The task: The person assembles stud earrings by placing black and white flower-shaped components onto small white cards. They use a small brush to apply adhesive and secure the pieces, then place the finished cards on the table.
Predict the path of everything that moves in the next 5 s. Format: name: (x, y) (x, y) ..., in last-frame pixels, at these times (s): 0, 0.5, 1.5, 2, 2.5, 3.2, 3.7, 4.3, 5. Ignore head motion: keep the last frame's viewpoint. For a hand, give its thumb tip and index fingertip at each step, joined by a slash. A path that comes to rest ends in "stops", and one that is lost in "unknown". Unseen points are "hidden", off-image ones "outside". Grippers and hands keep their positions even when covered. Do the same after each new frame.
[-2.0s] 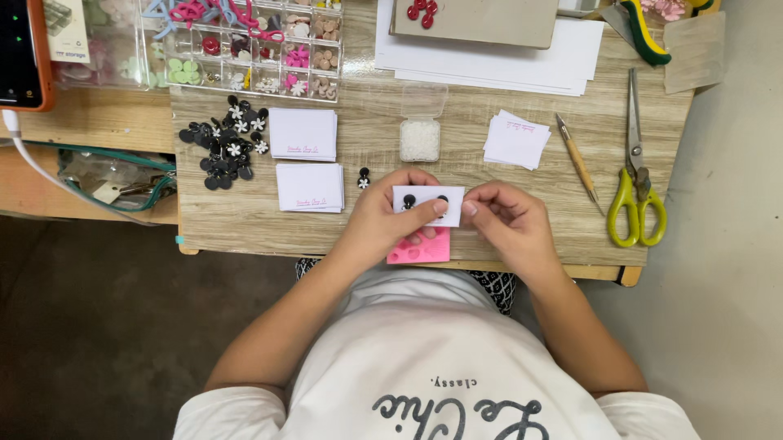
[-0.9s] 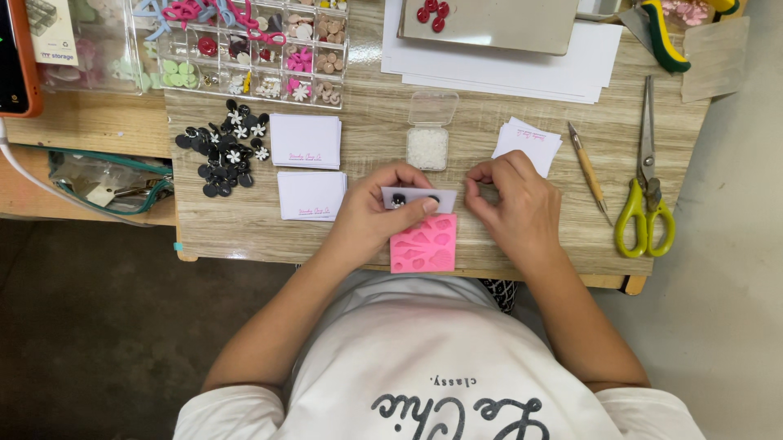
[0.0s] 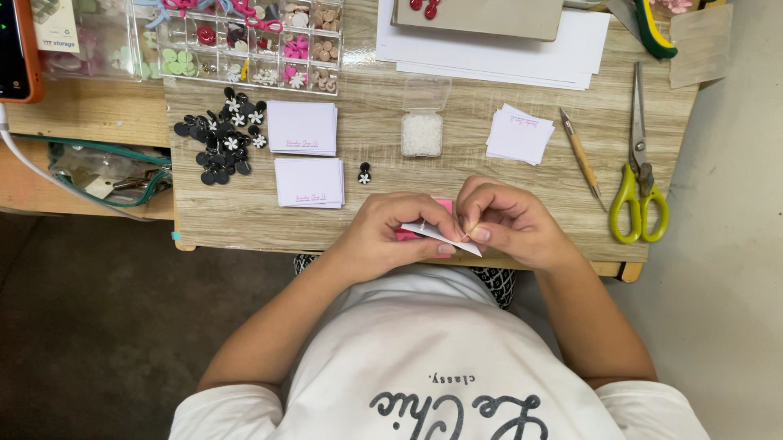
white card with a pair of black flower earrings: (443, 237) (442, 241) (440, 234) (440, 234) (441, 232) (439, 213) (449, 181) (460, 185) (560, 218)
left hand: (456, 250)/(455, 237) (454, 256)/(452, 241) (450, 243)/(450, 229) (454, 246)/(448, 230) (453, 243)/(448, 225) (450, 217)/(442, 200) (416, 170)/(427, 157) (435, 178)/(439, 162) (546, 213)/(560, 194)
right hand: (470, 231)/(469, 228) (469, 234)/(468, 233) (463, 231)/(463, 227) (459, 236)/(462, 229) (462, 232)/(459, 229) (463, 213)/(457, 207) (481, 180)/(480, 175) (501, 192)/(519, 176) (589, 223)/(600, 202)

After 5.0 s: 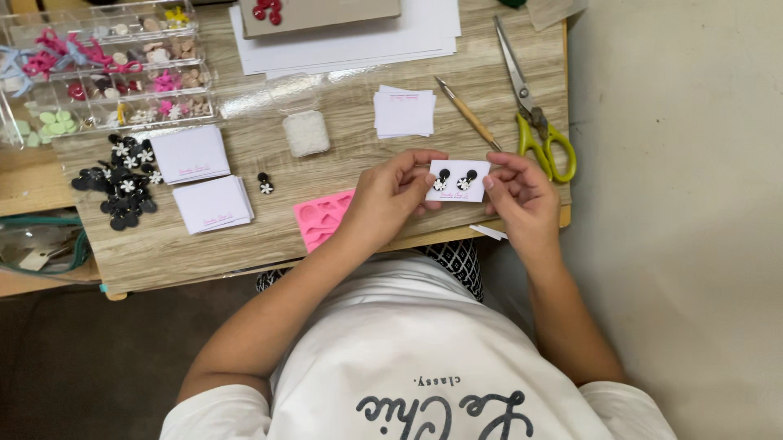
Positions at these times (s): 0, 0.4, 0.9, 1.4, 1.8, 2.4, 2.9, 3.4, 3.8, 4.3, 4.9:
single white earring card with pink logo: (405, 112) (405, 112) (405, 112) (405, 112) (405, 112) (405, 112) (405, 112) (405, 112) (405, 112) (403, 130) (407, 139)
small loose stack of white cards: (404, 111) (404, 111) (404, 111) (404, 111) (404, 111) (404, 111) (404, 111) (404, 111) (404, 111) (397, 125) (397, 131)
left hand: (431, 178)/(442, 157) (437, 187)/(440, 168) (447, 203)/(445, 187) (441, 203)/(439, 183) (369, 201)/(369, 199) (176, 219)/(175, 211) (213, 204)/(215, 199) (315, 175)/(316, 171) (344, 174)/(343, 169) (385, 159)/(385, 143) (386, 160)/(393, 122)
right hand: (486, 179)/(491, 156) (491, 180)/(496, 165) (473, 194)/(474, 179) (484, 197)/(503, 168) (428, 192)/(436, 162) (272, 195)/(267, 183) (311, 169)/(307, 162) (402, 137)/(398, 111) (411, 133)/(407, 83) (413, 154)/(408, 106) (410, 157)/(405, 126)

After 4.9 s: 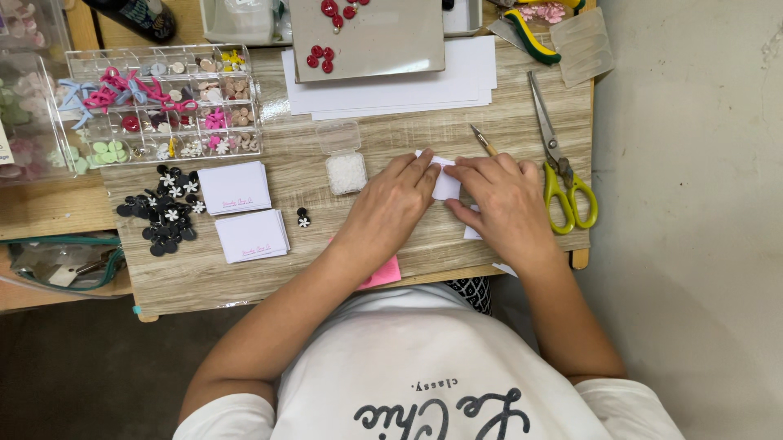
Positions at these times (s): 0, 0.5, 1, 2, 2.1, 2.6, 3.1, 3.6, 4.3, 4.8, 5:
single white earring card with pink logo: (442, 178) (444, 177) (440, 177) (430, 181) (430, 183) (435, 185) (451, 181) (449, 182) (465, 170) (460, 183) (430, 193)
small loose stack of white cards: (440, 177) (443, 177) (439, 196) (433, 189) stops
wooden-handled craft tool with metal tips: (488, 145) (488, 145) (488, 145) (488, 145) (488, 145) (488, 145) (488, 145) (488, 145) (505, 168) (521, 153) (521, 150)
left hand: (425, 200)/(436, 167) (435, 195)/(439, 168) (427, 186)/(437, 172) (448, 211)/(428, 171) (445, 217)/(427, 166) (443, 215)/(440, 192) (455, 208)/(455, 198) (441, 195)/(444, 205) (481, 174)/(467, 167) (474, 192)/(463, 183) (438, 205)/(434, 173)
right hand: (451, 201)/(448, 173) (450, 197)/(451, 181) (453, 184)/(450, 179) (443, 213)/(446, 209) (445, 221)/(447, 210) (448, 217)/(450, 198) (448, 217)/(463, 184) (460, 203)/(465, 181) (517, 179)/(524, 164) (530, 166)/(542, 161) (524, 171)/(539, 163)

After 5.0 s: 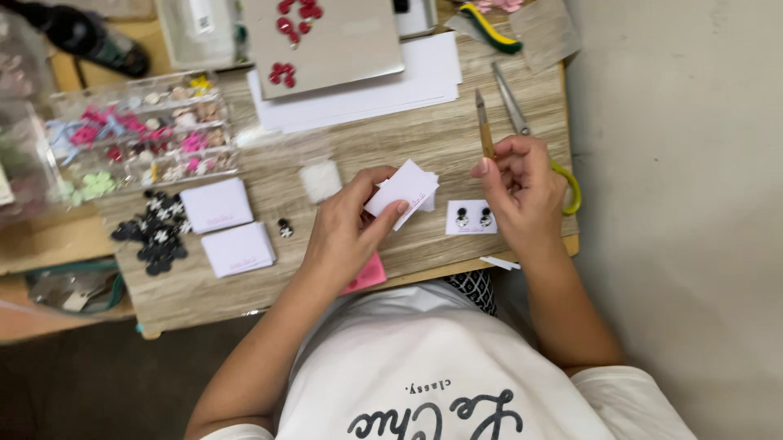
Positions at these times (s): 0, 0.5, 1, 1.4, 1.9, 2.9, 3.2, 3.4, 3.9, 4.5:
single white earring card with pink logo: (401, 193) (324, 244) (339, 265) (334, 267) (334, 267) (322, 273) stops
wooden-handled craft tool with metal tips: (487, 142) (393, 208) (346, 269) (348, 288) (333, 300) (271, 289) (274, 286) (277, 282) (269, 299) (269, 297)
left hand: (402, 205)/(395, 173) (319, 251)/(311, 227) (334, 266)/(329, 248) (338, 283)/(316, 249) (330, 285)/(315, 252) (322, 289)/(311, 263) (323, 291)/(311, 264) (322, 291)/(312, 265) (320, 290)/(307, 278) (318, 293)/(297, 289)
right hand: (485, 162)/(500, 153) (431, 190)/(430, 181) (398, 226)/(394, 225) (403, 232)/(395, 231) (395, 250)/(382, 253) (341, 237)/(342, 237) (341, 237)/(342, 239) (342, 236)/(342, 238) (343, 246)/(341, 245) (332, 250)/(333, 247)

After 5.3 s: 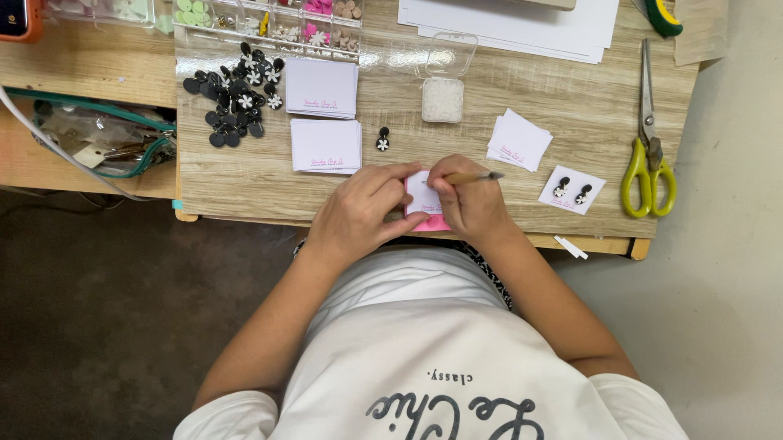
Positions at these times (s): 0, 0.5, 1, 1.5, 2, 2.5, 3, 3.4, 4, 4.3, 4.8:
single white earring card with pink logo: (432, 193) (433, 193) (436, 193) (437, 192) (437, 192) (438, 192) (447, 185) (444, 196) (315, 160) (319, 144) (367, 158)
wooden-handled craft tool with metal tips: (464, 178) (446, 186) (516, 179) (506, 153) (487, 172) (542, 151) (499, 132) (478, 113) (459, 113) stops
black earring with white flower: (383, 139) (383, 139) (383, 139) (383, 139) (383, 139) (383, 139) (383, 139) (383, 139) (377, 147) (368, 168) (368, 175)
left hand: (427, 212)/(404, 203) (428, 211)/(404, 204) (427, 210)/(405, 204) (429, 209)/(406, 203) (428, 209)/(405, 202) (430, 208)/(406, 202) (438, 204)/(429, 186) (430, 202)/(431, 191) (298, 168)/(292, 157) (291, 153)/(301, 131) (344, 172)/(357, 145)
right hand: (437, 182)/(432, 182) (422, 185)/(431, 192) (487, 182)/(472, 177) (481, 162)/(468, 168) (462, 177)/(460, 175) (517, 159)/(495, 162) (495, 149)/(506, 129) (484, 141)/(490, 115) (380, 139)/(377, 129) (370, 159)/(365, 154) (370, 170)/(367, 162)

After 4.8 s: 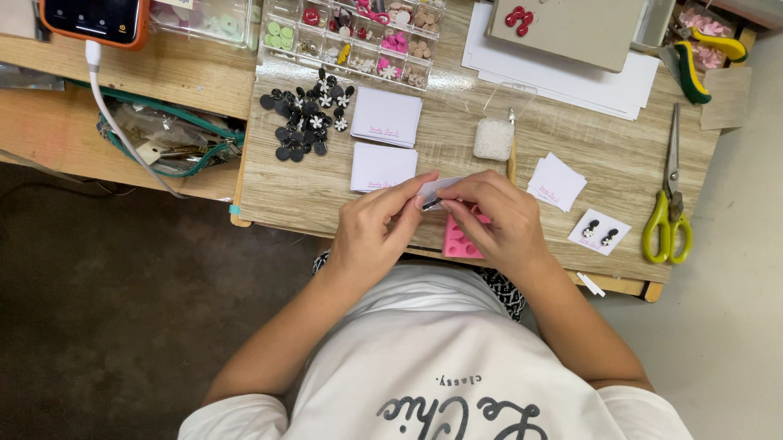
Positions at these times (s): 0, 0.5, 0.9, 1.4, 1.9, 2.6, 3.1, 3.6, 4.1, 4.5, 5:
single white earring card with pink logo: (442, 191) (452, 202) (452, 194) (460, 187) (481, 184) (492, 169) (518, 200) (517, 214) (517, 214) (515, 216) (477, 212)
black earring with white flower: (432, 203) (438, 204) (437, 193) (443, 190) (458, 180) (468, 174) (475, 184) (483, 195) (490, 206) (488, 204) (453, 199)
left hand: (418, 200)/(434, 178) (426, 208)/(441, 184) (426, 192)/(441, 174) (438, 187)/(440, 175) (460, 181)/(459, 166) (475, 173)/(473, 163) (500, 186)/(501, 179) (497, 200)/(498, 190) (494, 204)/(491, 192) (490, 201)/(487, 190) (454, 194)/(450, 184)
right hand: (441, 201)/(439, 194) (447, 195)/(451, 188) (450, 196)/(453, 183) (459, 196)/(462, 179) (520, 132)/(522, 129) (507, 126)/(512, 128) (513, 178)/(511, 177) (514, 190)/(509, 189) (508, 193)/(503, 191) (507, 191)/(502, 189) (466, 189)/(463, 184)

